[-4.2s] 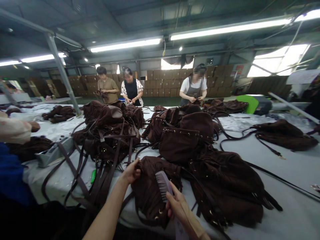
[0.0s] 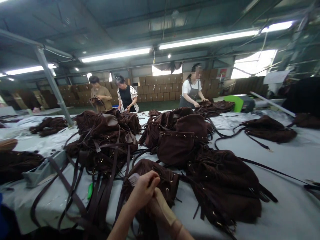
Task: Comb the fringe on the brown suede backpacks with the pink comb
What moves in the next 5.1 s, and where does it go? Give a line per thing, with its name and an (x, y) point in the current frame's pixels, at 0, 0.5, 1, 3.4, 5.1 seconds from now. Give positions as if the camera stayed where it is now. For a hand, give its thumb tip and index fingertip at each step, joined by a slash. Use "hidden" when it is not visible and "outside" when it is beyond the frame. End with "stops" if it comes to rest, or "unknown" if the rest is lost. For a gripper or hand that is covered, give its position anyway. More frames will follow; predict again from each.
pink comb: (138, 183) (153, 182) (156, 195) (157, 199) outside
brown suede fringed backpack: (153, 187) (153, 187) hidden (154, 202) (144, 186)
left hand: (154, 173)/(153, 177) (165, 205)/(166, 190) unknown
right hand: (142, 185)/(141, 186) (158, 182)/(152, 186) (159, 199)/(157, 189) (169, 211)/(160, 191) outside/(174, 219)

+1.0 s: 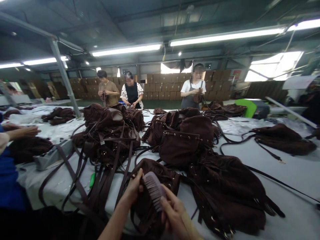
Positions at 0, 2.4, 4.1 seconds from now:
pink comb: (155, 192) (156, 195) outside
brown suede fringed backpack: hidden (154, 199) (144, 182)
right hand: (158, 196)/(157, 186) (167, 208)/(160, 188) outside/(171, 217)

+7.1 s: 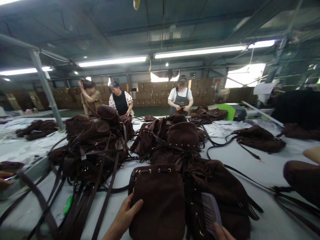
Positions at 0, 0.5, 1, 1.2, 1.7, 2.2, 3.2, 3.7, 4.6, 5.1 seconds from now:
pink comb: hidden hidden (221, 238) outside (189, 231) (178, 236) outside (153, 232) (145, 210) (148, 213)
brown suede fringed backpack: (158, 202) (147, 195) (161, 232) (160, 233) (156, 230) (150, 211) (150, 210) (149, 218) (153, 207) (153, 200)
left hand: (142, 200)/(145, 194) (122, 220)/(132, 213) outside/(149, 239) (131, 217)/(131, 211) (144, 200)/(144, 205) (133, 198)/(134, 195) (133, 196)/(136, 191) (129, 190)/(134, 193) (140, 217)/(138, 213) (136, 216)/(140, 226)

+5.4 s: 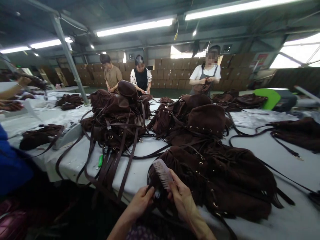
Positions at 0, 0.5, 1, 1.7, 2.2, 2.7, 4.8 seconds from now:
pink comb: (164, 176) (165, 183) (166, 190) (167, 218) (178, 187) (178, 188) (176, 180)
brown suede fringed backpack: (175, 177) (177, 180) (178, 180) (172, 168) (169, 173) (169, 172) (167, 182)
left hand: (156, 185)/(154, 196) (159, 169)/(154, 177) (173, 201)/(174, 180) (165, 166)/(164, 160) (132, 160)/(130, 162) (171, 185)/(167, 183) (173, 205)/(174, 168)
right hand: (169, 180)/(167, 169) (153, 198)/(151, 192) (172, 190)/(165, 187) (179, 222)/(172, 202) (183, 187)/(180, 186) (181, 189)/(180, 189) (180, 186)/(178, 201)

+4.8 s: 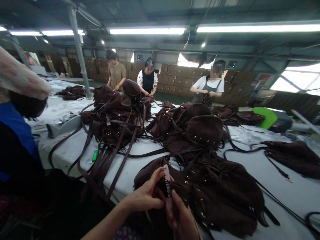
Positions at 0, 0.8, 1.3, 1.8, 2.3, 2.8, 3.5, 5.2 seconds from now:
pink comb: (168, 185) (174, 199) (177, 207) (178, 207) (167, 207) (178, 206) (156, 188) (158, 214)
brown suede fringed backpack: (160, 185) (155, 174) (153, 177) (155, 178) (154, 181) (154, 185) (152, 185) (156, 187)
left hand: (162, 209)/(168, 173) (160, 164)/(158, 169) (124, 161)/(122, 161) (156, 217)/(150, 195) (151, 215)/(150, 203) (148, 208)/(152, 211) (161, 187)/(161, 180) (167, 186)/(168, 188)

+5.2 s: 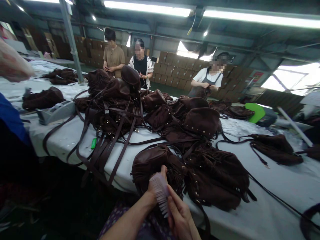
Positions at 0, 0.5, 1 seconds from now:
pink comb: (161, 193) (170, 176) (163, 194)
left hand: (167, 171)/(167, 173) (170, 185)/(173, 176) unknown
right hand: (169, 193)/(164, 184) (176, 179)/(171, 170) (176, 194)/(168, 181)

